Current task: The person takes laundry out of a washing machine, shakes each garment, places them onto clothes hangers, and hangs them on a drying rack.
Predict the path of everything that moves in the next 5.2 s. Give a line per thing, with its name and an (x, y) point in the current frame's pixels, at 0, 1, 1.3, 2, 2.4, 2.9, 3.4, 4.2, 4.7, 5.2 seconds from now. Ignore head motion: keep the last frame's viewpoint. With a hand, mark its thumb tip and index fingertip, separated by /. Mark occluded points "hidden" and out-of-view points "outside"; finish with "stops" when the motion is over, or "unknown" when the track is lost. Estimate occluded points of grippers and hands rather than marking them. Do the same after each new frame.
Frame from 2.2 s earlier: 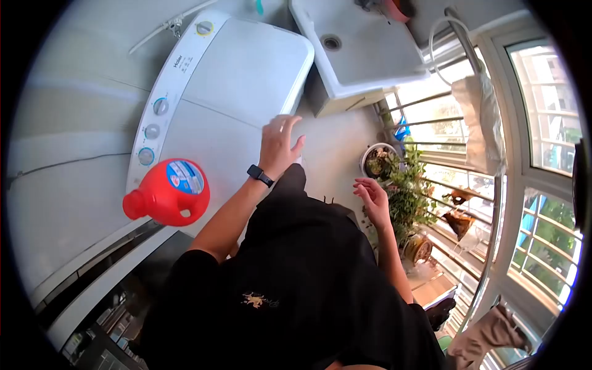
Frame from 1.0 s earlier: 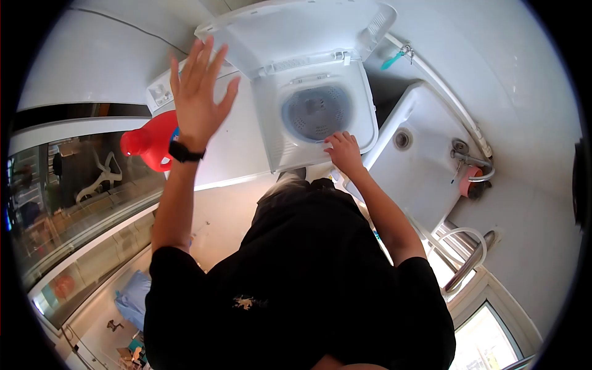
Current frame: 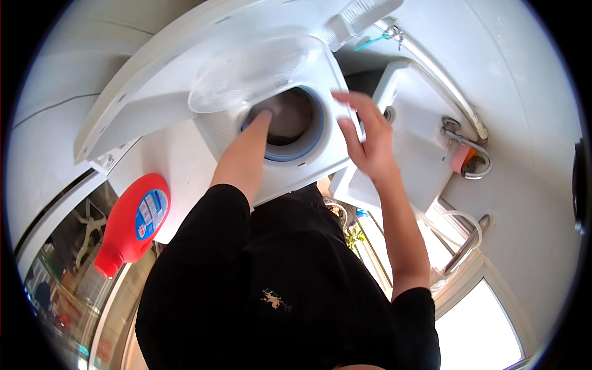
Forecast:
khaki shorts: (289, 118) (268, 304) (226, 317) (190, 322) (184, 309) (174, 287) (181, 329) (213, 303) (208, 341) (215, 342)
left hand: (282, 99)/(276, 84) (224, 330)/(230, 304) (216, 346)/(208, 347) (187, 337)/(177, 338) (189, 332)/(186, 327) (203, 307)/(202, 304) (192, 339)/(187, 339) (230, 320)/(230, 318) (239, 360)/(233, 353) (210, 345)/(210, 338)
right hand: (339, 117)/(337, 97) (273, 262)/(252, 251) (252, 288)/(246, 272) (191, 306)/(186, 299) (164, 284)/(160, 283) (166, 261)/(162, 263) (150, 315)/(146, 317) (183, 285)/(183, 284) (167, 332)/(170, 321) (204, 344)/(211, 342)

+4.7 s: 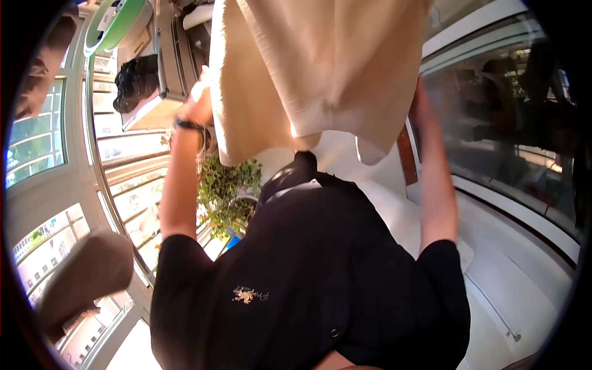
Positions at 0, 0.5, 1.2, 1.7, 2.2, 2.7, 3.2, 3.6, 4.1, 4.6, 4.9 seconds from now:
khaki shorts: (314, 79) (301, 90) (352, 70) (362, 106) (336, 109) (332, 136) (323, 165) (352, 180) (341, 222) (322, 229) (312, 208)
left hand: (208, 68)/(229, 57) (310, 77)/(305, 73) (356, 74)/(346, 72) (367, 89)/(360, 90) (347, 104)/(341, 110) (348, 113)/(332, 109) (325, 232)/(329, 221) (347, 274)/(340, 267) (339, 273)/(326, 273) (334, 254)/(324, 255) (314, 260)/(307, 255)
right hand: (418, 72)/(401, 71) (328, 80)/(307, 81) (480, 144)/(476, 147) (458, 100)/(454, 102) (454, 100)/(451, 101) (361, 125)/(326, 109) (293, 54)/(279, 60) (269, 29)/(254, 33) (321, 162)/(308, 163) (323, 154)/(319, 161) (267, 141)/(253, 161)

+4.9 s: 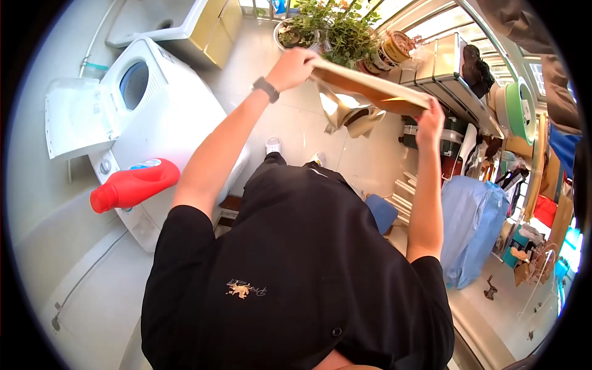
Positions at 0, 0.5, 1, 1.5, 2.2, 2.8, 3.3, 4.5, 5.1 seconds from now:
khaki shorts: (361, 97) (388, 97) (323, 88) (357, 105) (331, 88) (377, 121) (353, 58) (374, 74) (439, 162)
left hand: (313, 61)/(321, 58) (339, 116)/(338, 111) (383, 100)/(350, 53) (348, 74)/(357, 59) (277, 88)/(282, 83) (384, 103)/(392, 87) outside (276, 10)/(274, 0) (429, 132)/(434, 123)
right hand: (425, 112)/(423, 94) (488, 123)/(487, 114) (369, 113)/(371, 98) (371, 107)/(391, 85) (401, 131)/(399, 123) (391, 112)/(399, 94) (381, 124)/(385, 117) (464, 125)/(470, 120) (471, 162)/(478, 153)

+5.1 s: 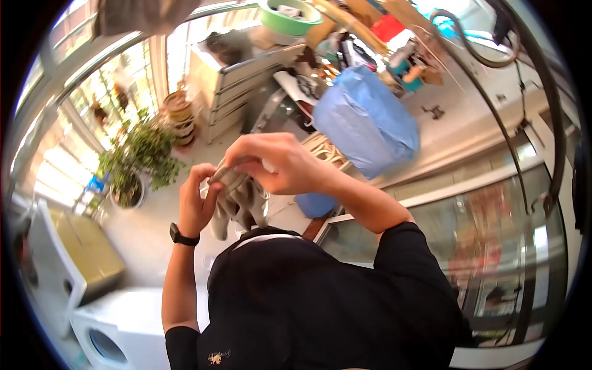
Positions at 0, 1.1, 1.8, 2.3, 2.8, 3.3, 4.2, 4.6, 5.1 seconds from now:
khaki shorts: (239, 194) (258, 188) (252, 198) (187, 223) (218, 208) (182, 240) (231, 223) (233, 202) (215, 188)
white clip hanger: hidden hidden hidden (451, 66) (356, 110) (179, 232) (194, 243) (227, 170) (234, 133)
left hand: (218, 180)/(212, 171) (266, 175)/(263, 173) (257, 188)/(255, 187) (242, 195)/(239, 193) (233, 201)/(232, 188) (223, 207)/(223, 204) (214, 221)/(203, 201) (184, 229)/(179, 215) (143, 196)/(148, 190)
right hand: (245, 169)/(235, 163) (506, 91)/(503, 88) (482, 100)/(479, 92) (478, 87)/(469, 81) (380, 115)/(374, 111) (238, 192)/(233, 191) (251, 185)/(228, 159) (294, 128)/(281, 106) (288, 131)/(276, 121)

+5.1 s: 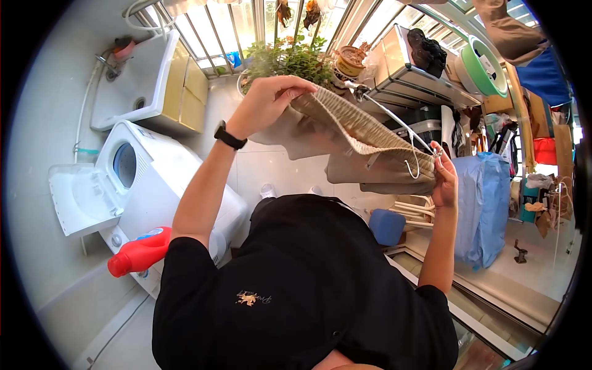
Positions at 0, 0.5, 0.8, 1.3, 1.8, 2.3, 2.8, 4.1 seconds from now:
khaki shorts: (356, 143) (354, 154) (357, 153) (352, 150) (327, 159) (319, 157) (318, 146) (315, 135)
white clip hanger: (398, 120) (404, 135) (395, 139) (372, 134) (349, 152) (343, 156) (337, 148) (329, 120)
left hand: (299, 93)/(309, 93) (296, 102)/(293, 103) (330, 126)/(337, 111) (342, 117)/(334, 127) (345, 144)/(342, 140) (321, 135)/(329, 120) (315, 138)/(320, 128) (277, 102)/(281, 90)
right hand: (436, 158)/(433, 142) (441, 165)/(434, 151) (429, 166)/(420, 154) (416, 160)/(420, 147) (354, 144)/(357, 121) (350, 143)/(352, 135) (342, 142)/(347, 138) (352, 128)/(345, 133)

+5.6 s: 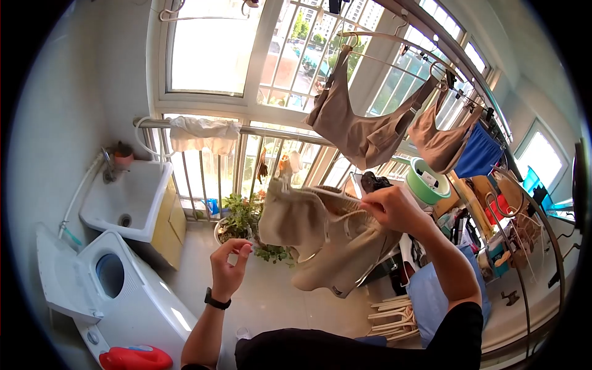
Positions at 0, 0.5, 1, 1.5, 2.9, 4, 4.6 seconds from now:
khaki shorts: (324, 236) (316, 234) (310, 263) (311, 268) (244, 86) (265, 85) (236, 80)
white clip hanger: (338, 195) (351, 184) (336, 236) (336, 232) outside outside outside
black clip hanger: (336, 6) (336, 6) (336, 6) hidden (176, 211) (149, 211) (117, 158)
left hand: (248, 246)/(249, 246) (254, 245)/(257, 244) (301, 44)/(288, 16) outside (181, 205)/(189, 204) (155, 201)/(160, 198) (129, 137)/(132, 136)
right hand: (366, 202)/(367, 199) (373, 198)/(373, 197) (373, 247)/(373, 243) (369, 250)/(372, 245) outside outside (259, 19)/(255, 8)

